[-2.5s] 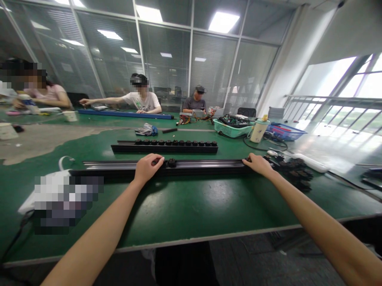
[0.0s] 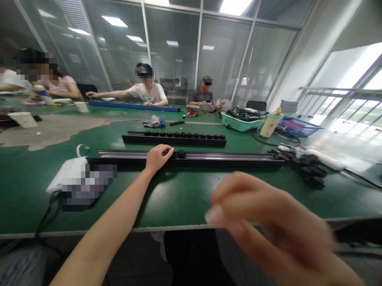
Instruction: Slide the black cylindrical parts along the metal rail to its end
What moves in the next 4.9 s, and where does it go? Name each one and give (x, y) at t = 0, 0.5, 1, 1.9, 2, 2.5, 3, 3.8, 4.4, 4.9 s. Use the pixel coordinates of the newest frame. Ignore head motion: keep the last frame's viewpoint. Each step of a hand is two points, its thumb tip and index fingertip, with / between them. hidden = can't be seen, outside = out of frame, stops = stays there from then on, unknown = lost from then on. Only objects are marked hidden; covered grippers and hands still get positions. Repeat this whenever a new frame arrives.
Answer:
black cylindrical part: (181, 153) (178, 154) (180, 153) (183, 153) (184, 154) (186, 153) (188, 154) (190, 154) (191, 153) (193, 154)

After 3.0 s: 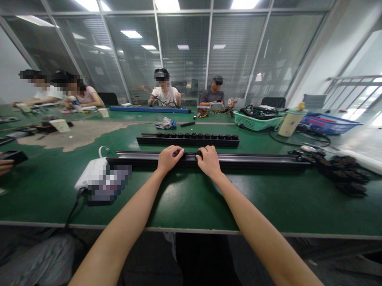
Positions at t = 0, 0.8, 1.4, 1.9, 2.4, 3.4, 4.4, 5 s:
black cylindrical part: (199, 154) (201, 154) (202, 154) (204, 154) (205, 154) (206, 154) (210, 153) (213, 154)
right hand: (198, 155)/(197, 153) (200, 155)/(200, 153) (198, 154)/(204, 154) (200, 154)/(205, 155) (201, 154)/(205, 155) (203, 153)/(206, 156) (205, 156)/(209, 154) (207, 155)/(212, 155)

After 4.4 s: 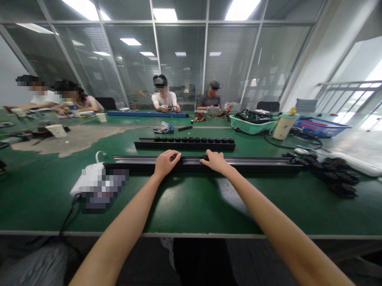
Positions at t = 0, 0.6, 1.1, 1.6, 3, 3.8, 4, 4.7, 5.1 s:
black cylindrical part: (207, 157) (209, 158) (211, 157) (213, 158) (217, 158) (219, 158) stops
right hand: (202, 160)/(206, 158) (204, 159)/(209, 159) (206, 158)/(210, 160) (208, 159)/(214, 160) (213, 157)/(218, 160) (215, 157)/(219, 160) (215, 157)/(219, 160) (214, 157)/(216, 157) (217, 157)/(218, 157)

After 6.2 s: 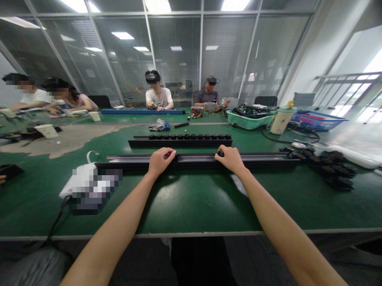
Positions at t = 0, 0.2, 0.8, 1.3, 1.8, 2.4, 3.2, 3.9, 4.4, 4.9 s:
black cylindrical part: (221, 153) (222, 153) (225, 153) (227, 153) (229, 152) (230, 152) (234, 152) (237, 154) (239, 154) (241, 153)
right hand: (216, 154)/(218, 154) (218, 154)/(220, 154) (220, 154)/(222, 153) (221, 153)/(225, 153) (223, 152)/(227, 153) (225, 153)/(229, 153) (230, 155)/(232, 154) (231, 153)/(233, 153) (234, 152)/(235, 154) (236, 152)/(237, 153)

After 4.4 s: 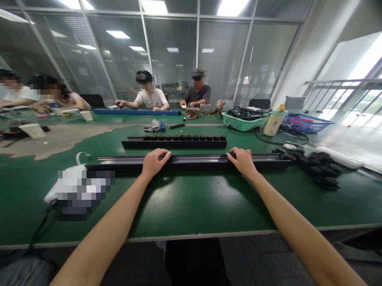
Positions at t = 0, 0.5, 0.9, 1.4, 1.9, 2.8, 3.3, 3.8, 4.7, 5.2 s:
black cylindrical part: (233, 155) (235, 155) (237, 154) (238, 154) (239, 154) (241, 154) (242, 154) (243, 154) (245, 154) (247, 153)
right hand: (228, 154)/(230, 155) (230, 153)/(231, 155) (233, 154)/(234, 155) (233, 153)/(235, 154) (234, 153)/(236, 154) (236, 153)/(238, 154) (237, 153)/(239, 155) (238, 153)/(240, 155) (240, 153)/(242, 155) (241, 153)/(243, 155)

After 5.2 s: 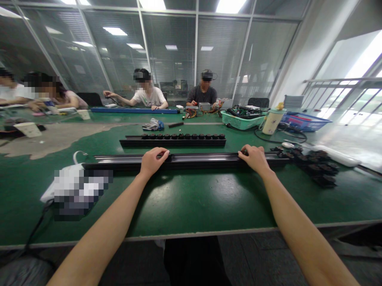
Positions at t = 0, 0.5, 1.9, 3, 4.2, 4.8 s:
black cylindrical part: (245, 152) (246, 152) (250, 151) (252, 153) stops
right hand: (239, 151)/(242, 154) (241, 151)/(243, 153) (245, 152)/(248, 153) (245, 153)/(252, 155) (250, 152)/(255, 155) (250, 151)/(256, 155)

